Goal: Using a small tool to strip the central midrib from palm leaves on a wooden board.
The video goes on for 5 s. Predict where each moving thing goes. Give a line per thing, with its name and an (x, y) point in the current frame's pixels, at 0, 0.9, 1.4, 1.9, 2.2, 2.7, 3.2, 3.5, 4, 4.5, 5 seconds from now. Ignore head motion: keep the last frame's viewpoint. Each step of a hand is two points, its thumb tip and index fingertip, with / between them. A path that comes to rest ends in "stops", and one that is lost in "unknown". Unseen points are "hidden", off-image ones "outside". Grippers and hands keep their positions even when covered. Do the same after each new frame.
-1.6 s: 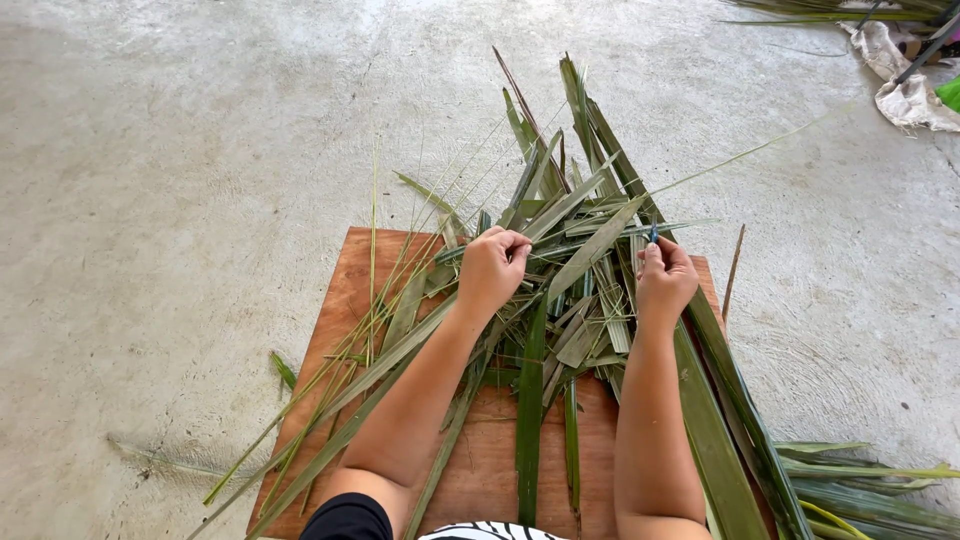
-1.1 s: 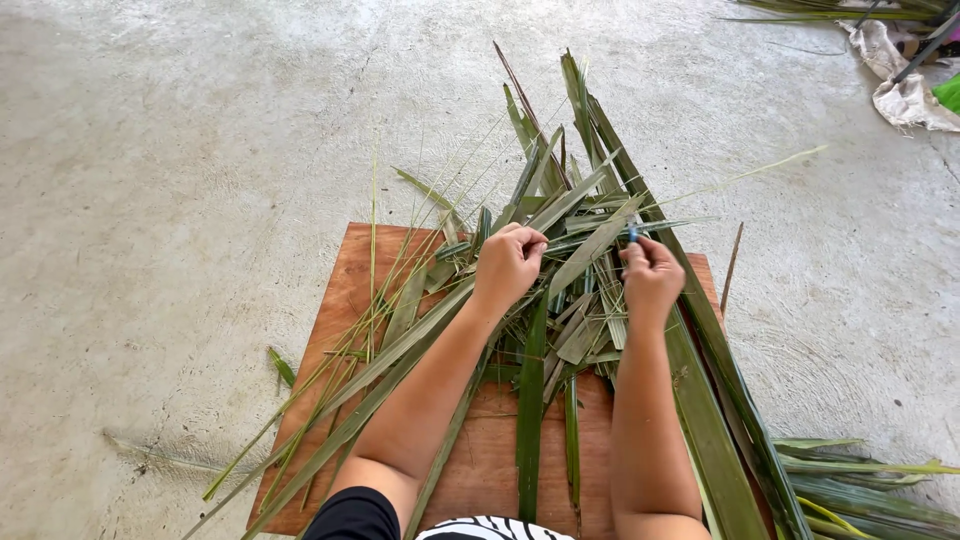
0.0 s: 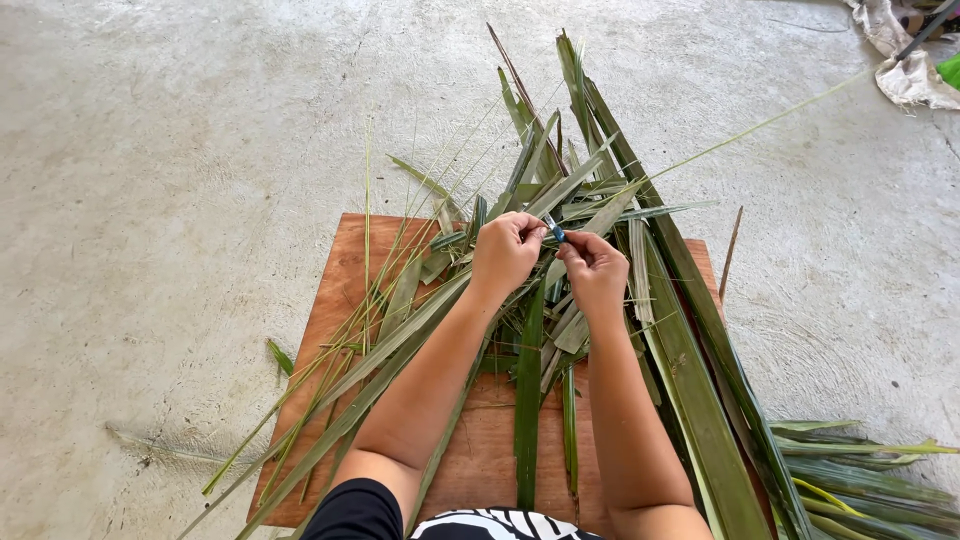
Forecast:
small blue knife: (559, 237) (637, 254) (555, 239) (633, 244) (616, 251) (574, 236) (564, 243) (629, 253) (556, 237) (644, 252) (563, 238)
thin palm midrib: (630, 186) (656, 214) (618, 192) (625, 223) (639, 215) (631, 181) (631, 194) (630, 218) (631, 184) (640, 215) (631, 184)
left hand: (541, 226)/(540, 227) (533, 249)/(533, 249) (529, 229)/(532, 227) (523, 246)/(527, 243) (532, 254)/(535, 252) (534, 235)/(538, 235) (535, 238)/(538, 238) (523, 249)/(525, 248) (543, 229)/(545, 224) (520, 246)/(523, 243) (545, 227)/(545, 225)
right hand: (565, 245)/(563, 234) (641, 226)/(640, 217) (563, 247)/(562, 235) (631, 234)/(630, 227) (628, 231)/(617, 213) (570, 243)/(574, 213) (573, 249)/(570, 224) (636, 228)/(639, 210) (560, 243)/(561, 217) (661, 230)/(660, 205) (565, 245)/(570, 213)

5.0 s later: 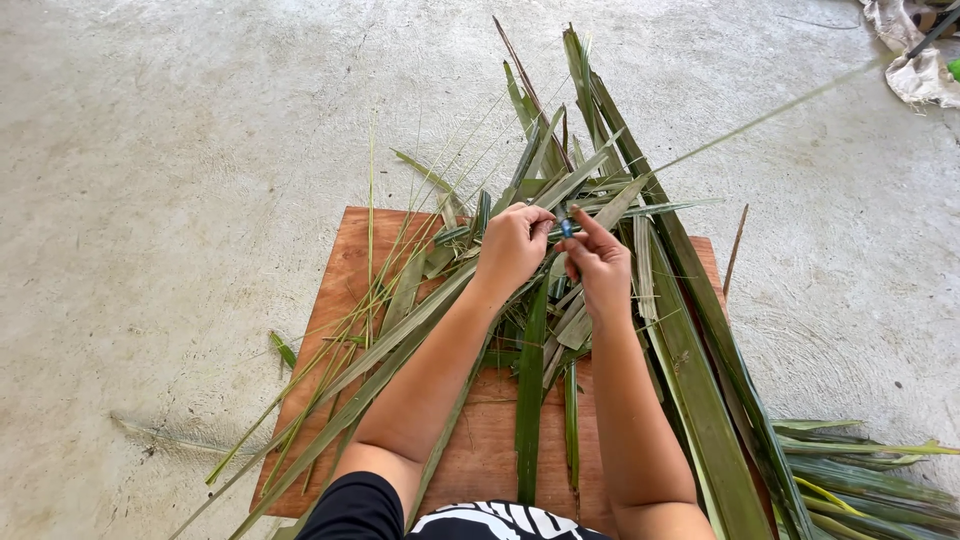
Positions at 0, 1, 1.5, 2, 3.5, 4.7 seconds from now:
small blue knife: (567, 233) (642, 248) (598, 227) (632, 238) (606, 187) (591, 242)
thin palm midrib: (638, 179) (535, 233) (532, 235) (482, 241) (534, 169) (555, 230)
left hand: (549, 222)/(550, 220) (522, 237)/(529, 234) (553, 224)/(556, 221) (519, 235)/(523, 233) (553, 139)/(567, 113) (540, 243)/(554, 236)
right hand: (569, 240)/(575, 208) (653, 223)/(654, 203) (592, 228)/(599, 203) (633, 229)/(639, 206) (606, 194)/(617, 161) (592, 230)/(593, 211)

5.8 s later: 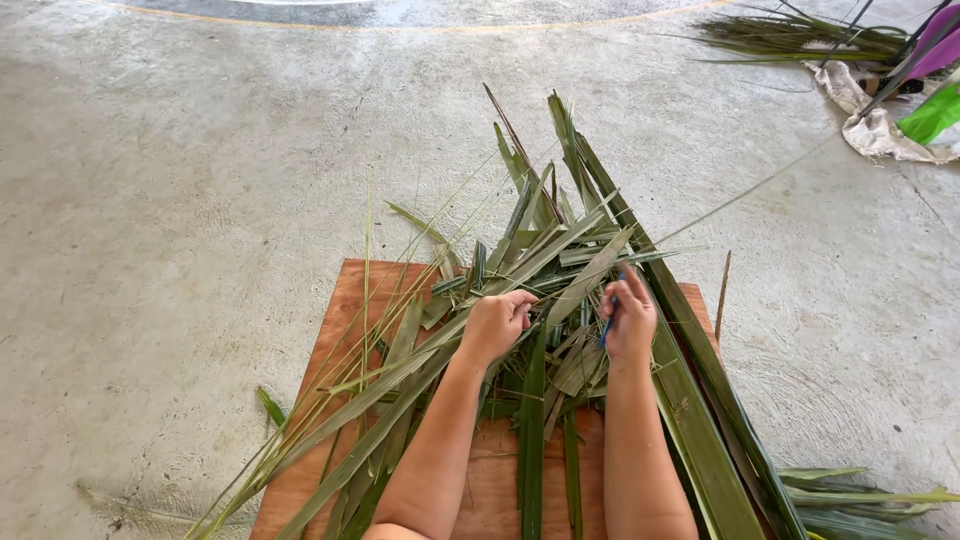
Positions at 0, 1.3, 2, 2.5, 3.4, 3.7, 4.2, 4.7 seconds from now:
small blue knife: (614, 305) (610, 312) (608, 310) (608, 310) (726, 340) (802, 298) (880, 75) (742, 175)
long green palm leaf: (693, 341) (693, 341) (693, 341) (693, 341) (708, 347) (772, 286) (833, 132) (708, 133)
left hand: (528, 305)/(536, 300) (403, 303)/(372, 280) (395, 313)/(364, 298) (388, 336)/(368, 304) (394, 334)/(360, 316) (395, 327)/(363, 306) (676, 318)/(658, 308) (592, 284)/(599, 279)
right hand: (623, 282)/(625, 266) (620, 286)/(616, 279) (619, 286)/(616, 278) (617, 287)/(614, 279) (705, 354)/(712, 348) (792, 299)/(798, 292) (875, 99)/(877, 83) (744, 130)/(740, 125)

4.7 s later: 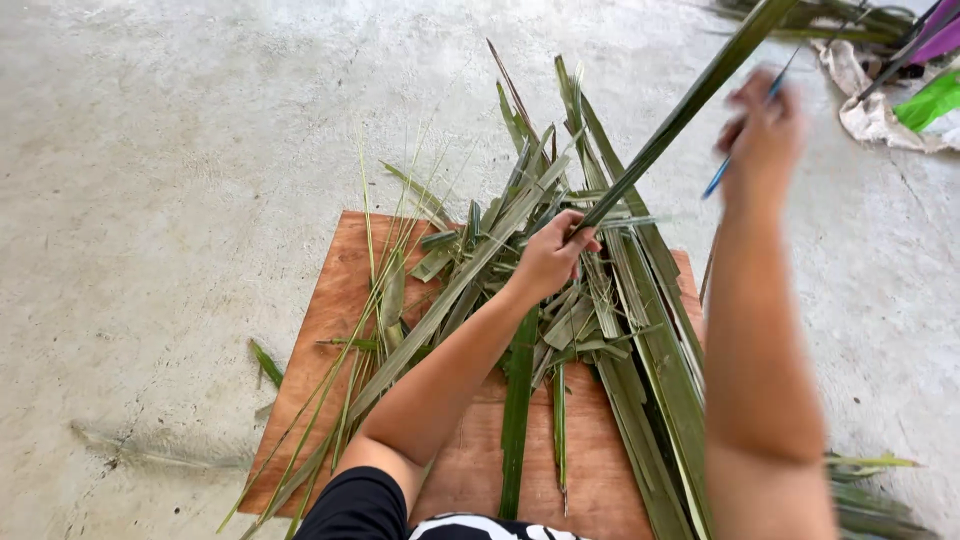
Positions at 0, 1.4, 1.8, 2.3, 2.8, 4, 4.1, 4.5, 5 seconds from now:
small blue knife: (749, 127) (561, 214) (546, 214) (545, 218) (559, 252) (563, 220) (565, 220) (595, 215) (589, 248)
long green palm leaf: (720, 72) (711, 110) (696, 106) (705, 75) (737, 101) (703, 65) (699, 65) (715, 83) (735, 143)
left hand: (591, 234)/(597, 229) (526, 209)/(532, 207) (526, 212)/(524, 201) (520, 215)/(523, 199) (536, 212)/(537, 200) (544, 215)/(546, 206) (545, 218)/(549, 208) (548, 237)/(557, 221) (555, 228)/(547, 183)
right hand: (755, 80)/(751, 75) (566, 219)/(558, 213) (552, 223)/(548, 210) (550, 223)/(545, 208) (553, 230)/(551, 206) (558, 227)/(563, 202) (561, 225)/(567, 200) (585, 217)/(592, 197) (592, 218)/(602, 198)

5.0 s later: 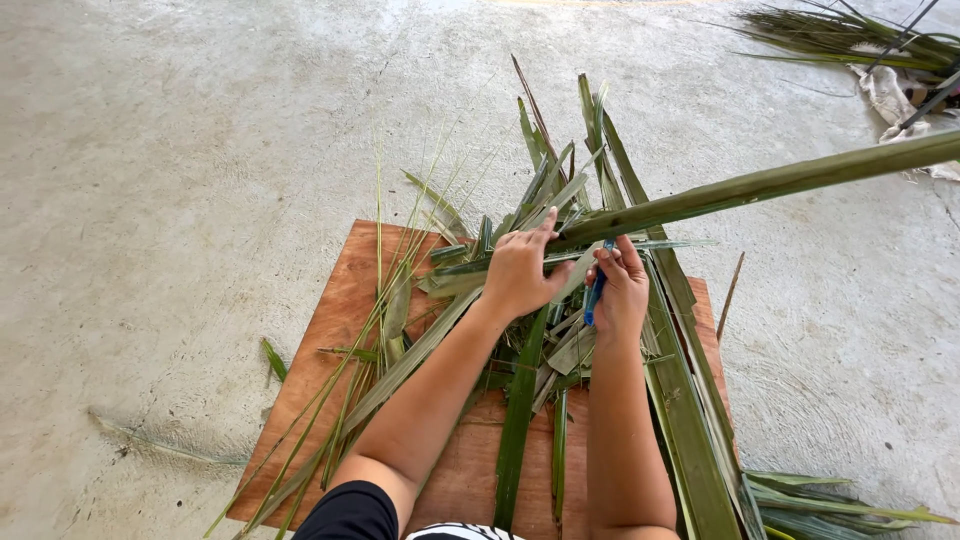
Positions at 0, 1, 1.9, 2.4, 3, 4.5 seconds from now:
small blue knife: (598, 280) (618, 287) (580, 281) (594, 287) (617, 291) (615, 292)
long green palm leaf: (758, 186) (750, 191) (739, 149) (734, 162) (724, 217) (709, 218)
left hand: (563, 261)/(557, 214) (530, 271)/(544, 254) (545, 259)/(555, 241) (541, 273)/(558, 255) (501, 277)/(520, 263) (509, 278)/(525, 256)
right hand: (603, 251)/(615, 229) (628, 251)/(639, 236) (586, 251)/(592, 232) (602, 253)/(611, 236) (634, 255)/(643, 240) (637, 253)/(642, 242)

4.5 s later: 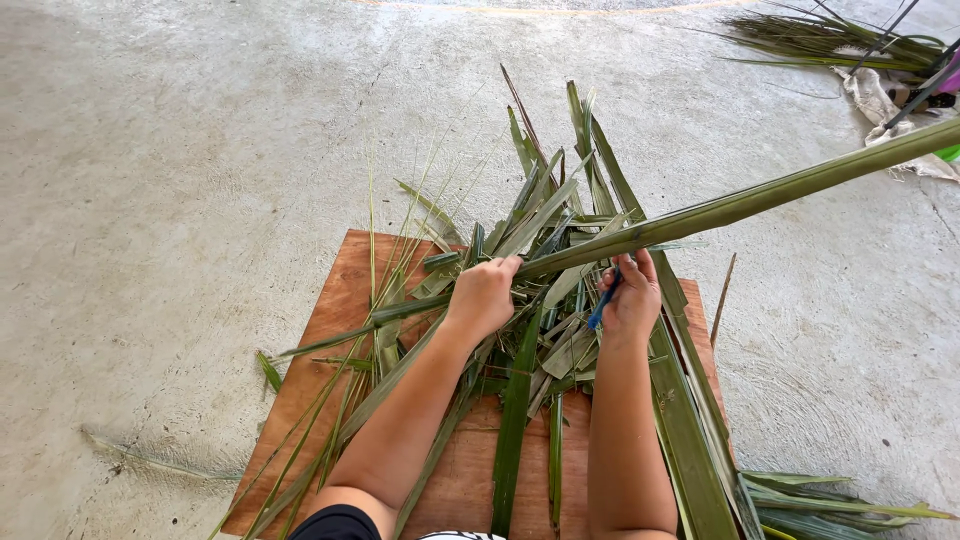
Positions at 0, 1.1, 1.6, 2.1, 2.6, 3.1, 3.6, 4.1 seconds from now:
small blue knife: (607, 294) (604, 295) (607, 296) (600, 295) (613, 298) (597, 293) (629, 296) (587, 293)
long green palm leaf: (698, 218) (655, 228) (647, 235) (628, 234) (606, 258) (598, 249) (577, 267) (562, 257)
left hand: (502, 282)/(517, 260) (523, 283)/(534, 275) (548, 285)/(532, 274) (549, 270)/(554, 261) (511, 289)/(522, 283) (562, 267)/(564, 257) (529, 285)/(542, 274) (566, 270)/(558, 251)
right hand: (628, 255)/(633, 243) (620, 256)/(626, 242) (628, 255)/(632, 243) (617, 256)/(625, 238) (635, 259)/(641, 248) (614, 254)/(620, 242) (657, 257)/(662, 245) (605, 256)/(612, 241)

